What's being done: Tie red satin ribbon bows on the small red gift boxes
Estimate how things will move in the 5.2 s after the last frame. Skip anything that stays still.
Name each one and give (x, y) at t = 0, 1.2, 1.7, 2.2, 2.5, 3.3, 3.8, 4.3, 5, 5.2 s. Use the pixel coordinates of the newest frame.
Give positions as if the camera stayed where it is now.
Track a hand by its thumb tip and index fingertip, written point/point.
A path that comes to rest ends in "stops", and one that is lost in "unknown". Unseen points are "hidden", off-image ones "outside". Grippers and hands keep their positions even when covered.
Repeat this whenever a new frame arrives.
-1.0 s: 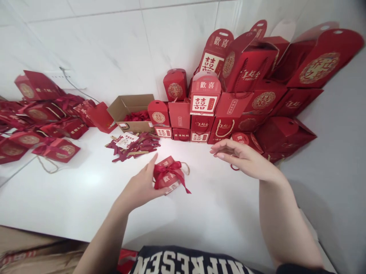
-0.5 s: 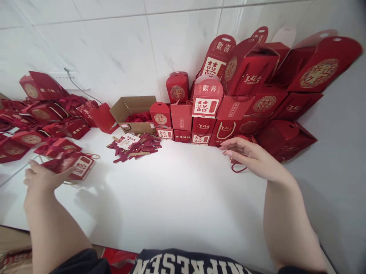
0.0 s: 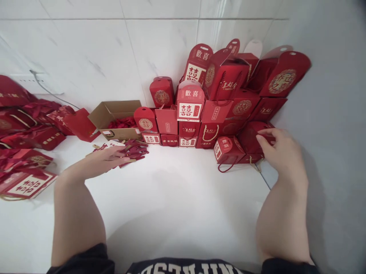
small red gift box with red cord handles: (229, 150) (183, 179) (177, 178) (172, 178) (172, 176) (171, 178) stops
left hand: (129, 159)/(126, 150) (178, 190)/(188, 177) (176, 194)/(181, 178) (167, 196)/(172, 183) (162, 194)/(164, 186) (168, 183)/(166, 182) (128, 138)/(128, 138) unknown
right hand: (260, 137)/(259, 134) (197, 165)/(190, 170) (188, 181)/(180, 174) (183, 178)/(177, 178) (188, 178)/(179, 176) (177, 190)/(170, 168) (184, 181)/(174, 169) (198, 167)/(191, 160) (184, 171)/(181, 165) (189, 165)/(187, 169)

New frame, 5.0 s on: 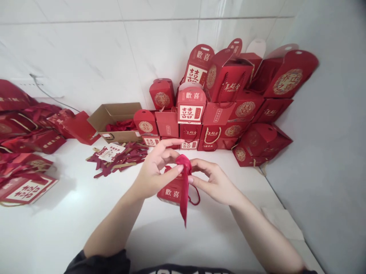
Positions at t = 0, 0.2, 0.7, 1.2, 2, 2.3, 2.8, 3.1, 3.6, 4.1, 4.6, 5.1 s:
small red gift box with red cord handles: (173, 188) (173, 188) (173, 188) (173, 188) (173, 188) (173, 188) (174, 187) (177, 184) (185, 175) (181, 176) stops
red satin ribbon: (185, 169) (183, 164) (186, 172) (186, 185) (246, 175) (221, 166) (198, 185) (209, 180) (216, 183) (210, 182) (202, 183) (202, 184)
left hand: (183, 168)/(182, 144) (177, 168)/(183, 151) (182, 175)/(178, 185) (185, 174)/(176, 187) (157, 184)/(154, 192) (161, 181)/(159, 188) (176, 194)/(178, 176) (173, 187)/(180, 163) (187, 181)/(186, 168) (181, 182)/(188, 171) (182, 166)/(184, 169) (179, 177)/(173, 164)
right hand: (187, 178)/(183, 171) (191, 171)/(190, 175) (195, 175)/(199, 174) (194, 193)/(191, 197) (333, 174)/(309, 187) (276, 142)/(263, 141) (187, 177)/(191, 182) (193, 172)/(199, 174) (201, 162)/(203, 167) (197, 163)/(199, 169) (191, 163)/(192, 167) (185, 155)/(187, 154)

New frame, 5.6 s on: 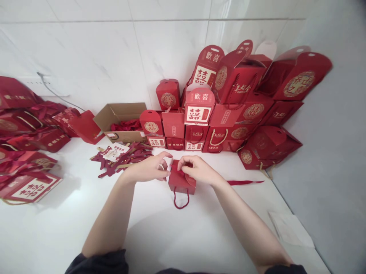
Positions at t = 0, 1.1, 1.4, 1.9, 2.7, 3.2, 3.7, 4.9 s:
red satin ribbon: (229, 183) (229, 182) (229, 182) (230, 182) (230, 181) (229, 181) (199, 179) (191, 169)
left hand: (171, 173)/(174, 161) (171, 174)/(173, 162) (170, 174)/(173, 163) (171, 173)/(172, 164) (171, 172)/(173, 164) (173, 163)/(171, 166) (161, 161)/(159, 160) (161, 167)/(157, 173)
right hand: (186, 170)/(180, 173) (185, 171)/(179, 175) (181, 169)/(177, 172) (182, 169)/(177, 171) (183, 169)/(175, 172) (179, 168)/(172, 169) (204, 166)/(205, 170) (206, 168)/(212, 173)

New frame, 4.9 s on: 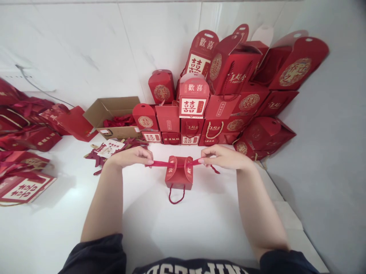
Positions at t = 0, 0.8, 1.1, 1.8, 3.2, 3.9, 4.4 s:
small red gift box with red cord handles: (179, 173) (189, 175) (188, 175) (188, 173) (191, 172) (191, 175) (191, 177)
red satin ribbon: (186, 164) (199, 158) (198, 154) (197, 139) (195, 141) (207, 142) (209, 146)
left hand: (155, 163)/(151, 169) (180, 152)/(177, 140) (191, 144)/(189, 136) (198, 144)/(194, 142) (201, 135)/(194, 140) (201, 165)/(201, 157) (189, 178)/(191, 165)
right hand: (200, 161)/(207, 167) (213, 133)/(218, 123) (220, 122)/(215, 121) (227, 121)/(221, 119) (205, 130)/(209, 131) (222, 126)/(226, 135) (227, 125)/(231, 135)

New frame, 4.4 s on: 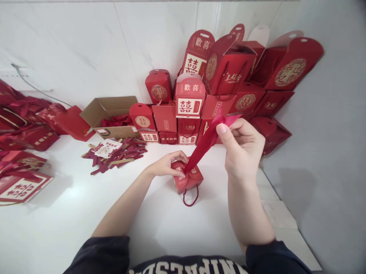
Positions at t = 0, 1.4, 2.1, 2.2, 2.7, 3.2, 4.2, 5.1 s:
red satin ribbon: (202, 146) (202, 147) (193, 164) (192, 164) (192, 163) (193, 161) (193, 163) (191, 163)
left hand: (184, 178)/(188, 165) (189, 176)/(190, 175) (189, 175)/(190, 174) (189, 175)/(189, 174) (189, 175)/(190, 174) (189, 176)/(189, 175) (189, 175)/(190, 174) (190, 167)/(189, 169)
right hand: (219, 126)/(225, 135) (219, 123)/(225, 131) (196, 171)/(192, 169) (192, 173)/(190, 167) (191, 162)/(190, 166) (206, 153)/(200, 153) (200, 164)/(199, 165) (165, 188)/(164, 189)

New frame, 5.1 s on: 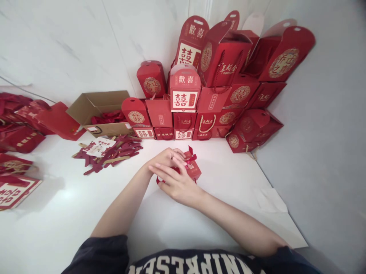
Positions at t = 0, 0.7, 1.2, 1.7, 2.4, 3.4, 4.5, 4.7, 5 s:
red satin ribbon: (188, 158) (182, 167) (185, 164) (182, 171) (190, 175) (189, 175) (184, 174) (188, 166) (194, 161)
left hand: (187, 162)/(186, 164) (188, 169)/(186, 169) (186, 168)/(188, 167) (185, 168)/(189, 166) stops
right hand: (163, 184)/(162, 185) (188, 159)/(190, 162) (194, 160)/(197, 158) (193, 179)/(193, 182) (189, 164)/(185, 164) (193, 165)/(187, 163) (193, 164)/(192, 163) (201, 155)/(199, 155) (216, 151)/(210, 150)

